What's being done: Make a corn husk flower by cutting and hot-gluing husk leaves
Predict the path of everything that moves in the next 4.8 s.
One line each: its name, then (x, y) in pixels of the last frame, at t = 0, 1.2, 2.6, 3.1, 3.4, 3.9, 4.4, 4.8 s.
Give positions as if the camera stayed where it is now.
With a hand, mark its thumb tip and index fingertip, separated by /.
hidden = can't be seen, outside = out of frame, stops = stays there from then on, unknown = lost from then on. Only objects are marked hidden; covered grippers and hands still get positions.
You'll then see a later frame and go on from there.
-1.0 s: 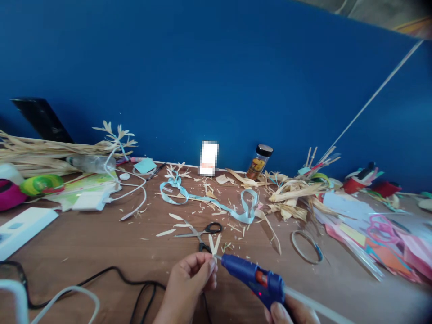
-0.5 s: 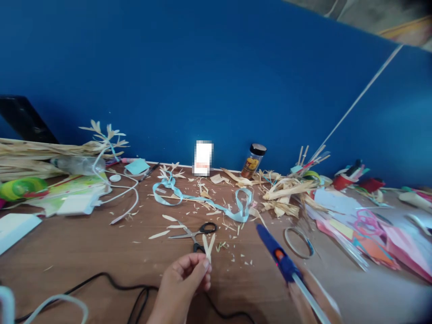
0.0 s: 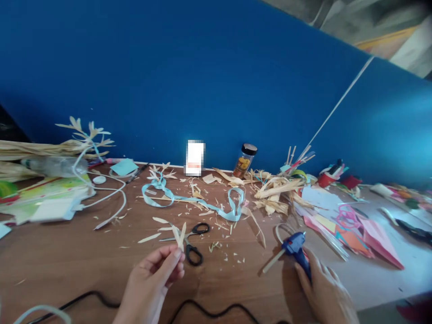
small corn husk leaf sprig: (180, 238) (195, 248) (199, 257) stops
left hand: (183, 252)/(181, 252) (197, 258)/(196, 259) (204, 263)/(201, 272) (203, 268)/(203, 275) (204, 270)/(204, 276) (202, 266)/(202, 279) (199, 264)/(203, 271) (201, 266)/(202, 276)
right hand: (303, 264)/(307, 250) (203, 267)/(197, 266) (207, 255)/(206, 264) (207, 257)/(205, 264) (207, 258)/(205, 264) (206, 259)/(204, 264) (205, 250)/(203, 259) (200, 257)/(205, 264)

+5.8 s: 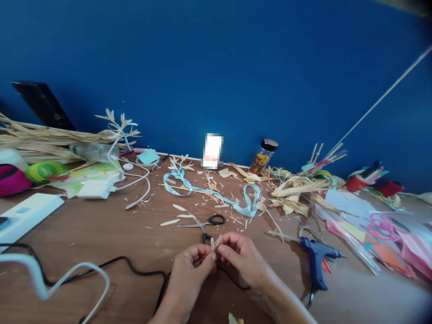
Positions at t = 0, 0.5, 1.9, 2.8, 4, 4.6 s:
small corn husk leaf sprig: (215, 246) (215, 242) (220, 239) (228, 220) stops
left hand: (217, 253)/(217, 258) (217, 251)/(219, 249) (221, 247)/(219, 247) (230, 225)/(228, 227) (229, 229)/(227, 233) (227, 229)/(226, 233)
right hand: (217, 247)/(216, 248) (217, 243)/(219, 248) (223, 247)/(226, 244) (234, 228)/(232, 230) (230, 225)/(227, 229) (230, 225)/(229, 226)

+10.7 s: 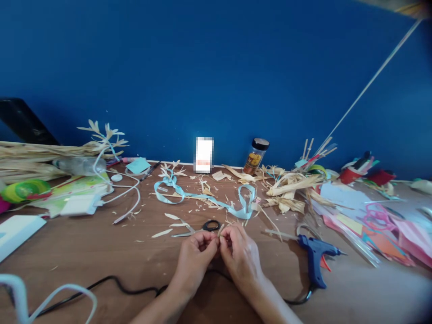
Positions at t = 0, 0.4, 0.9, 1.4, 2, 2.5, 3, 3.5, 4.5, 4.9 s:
blue hot glue gun: (315, 249) (315, 249) (315, 249) (315, 249) (315, 249) (315, 249) (315, 249) (318, 245) (330, 231) (265, 215)
small corn husk leaf sprig: (220, 231) (219, 232) (217, 229) (214, 228) (219, 229) (229, 241) (233, 246) (229, 239) (216, 227) (221, 229)
left hand: (221, 238)/(220, 242) (221, 237)/(220, 242) (219, 236)/(217, 238) (217, 234)/(215, 234) (220, 236)/(221, 239) (229, 248)/(227, 251) (231, 251)/(229, 256) (230, 246)/(227, 248) (219, 234)/(217, 234) (221, 236)/(221, 239)
right hand: (225, 237)/(222, 240) (232, 235)/(228, 237) (235, 244)/(231, 247) (234, 246)/(230, 249) (240, 245)/(236, 249) (240, 244)/(237, 247) (240, 247)/(233, 246) (313, 255)/(314, 253) (324, 247)/(320, 240) (247, 230)/(255, 229)

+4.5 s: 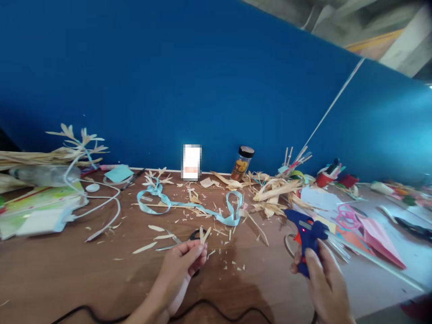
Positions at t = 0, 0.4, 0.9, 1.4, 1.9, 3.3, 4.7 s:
blue hot glue gun: (308, 233) (251, 221) (225, 215) (227, 215) (235, 247) (233, 250) (229, 210)
left hand: (207, 245)/(205, 245) (209, 247)/(209, 249) (211, 246)/(211, 250) (206, 243)/(207, 248) (200, 238)/(201, 242) (200, 238)/(202, 241) (206, 244)/(208, 248)
right hand: (304, 250)/(301, 243) (234, 238)/(242, 237) (210, 235)/(219, 228) (218, 231)/(223, 226) (244, 261)/(233, 267) (239, 262)/(236, 284) (214, 230)/(218, 228)

